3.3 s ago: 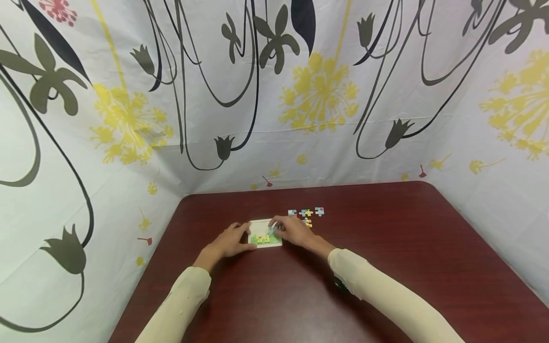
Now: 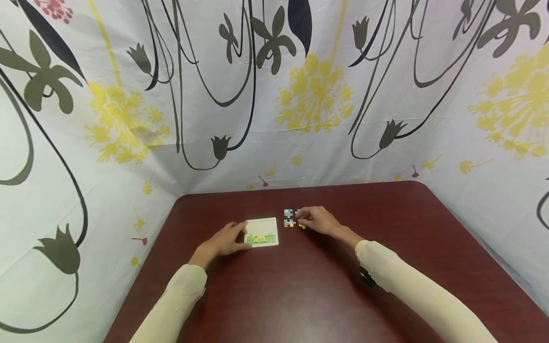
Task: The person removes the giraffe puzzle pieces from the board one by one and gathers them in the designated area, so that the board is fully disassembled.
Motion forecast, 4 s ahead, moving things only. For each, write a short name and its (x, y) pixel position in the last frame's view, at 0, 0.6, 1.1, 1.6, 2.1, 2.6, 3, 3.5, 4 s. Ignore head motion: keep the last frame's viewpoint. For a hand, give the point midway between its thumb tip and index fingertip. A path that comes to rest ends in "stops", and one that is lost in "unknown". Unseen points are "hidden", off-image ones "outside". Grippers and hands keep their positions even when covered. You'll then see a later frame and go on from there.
lime green corner puzzle piece: (250, 239) (250, 239) (250, 239) (250, 239) (250, 238) (250, 238) (254, 236) (270, 233) (287, 230)
right hand: (303, 220) (277, 226) (262, 233) (258, 236) (259, 236) (259, 234) (261, 231) (275, 228) (293, 225)

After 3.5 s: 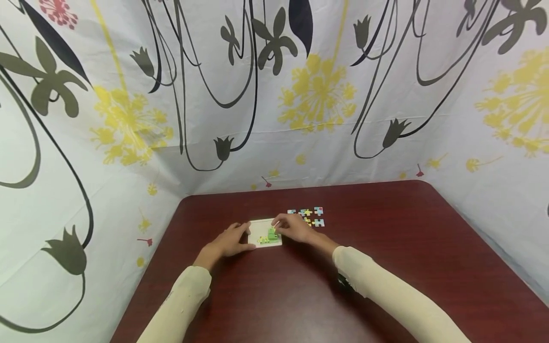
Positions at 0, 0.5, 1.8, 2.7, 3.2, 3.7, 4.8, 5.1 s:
lime green corner puzzle piece: (273, 233) (290, 230) hidden hidden hidden hidden (293, 234) (293, 234)
yellow and green puzzle piece: (263, 240) (263, 240) (263, 240) (263, 240) (263, 239) (266, 235) (299, 230) (304, 232)
right hand: (278, 228) (296, 226) (287, 231) (271, 239) (271, 238) (274, 233) (307, 227) (313, 229)

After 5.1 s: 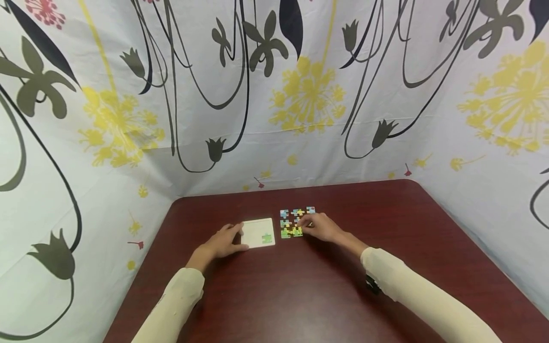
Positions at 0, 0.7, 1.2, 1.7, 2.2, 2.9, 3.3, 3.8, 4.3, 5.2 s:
green corner puzzle piece: (267, 238) (267, 238) (267, 238) (267, 238) (267, 238) (265, 237) (265, 236) (280, 232) (303, 228) (312, 234)
right hand: (305, 228) (306, 231) (302, 230) (286, 230) (273, 233) (269, 238) (270, 235) (285, 230) (308, 224) (317, 233)

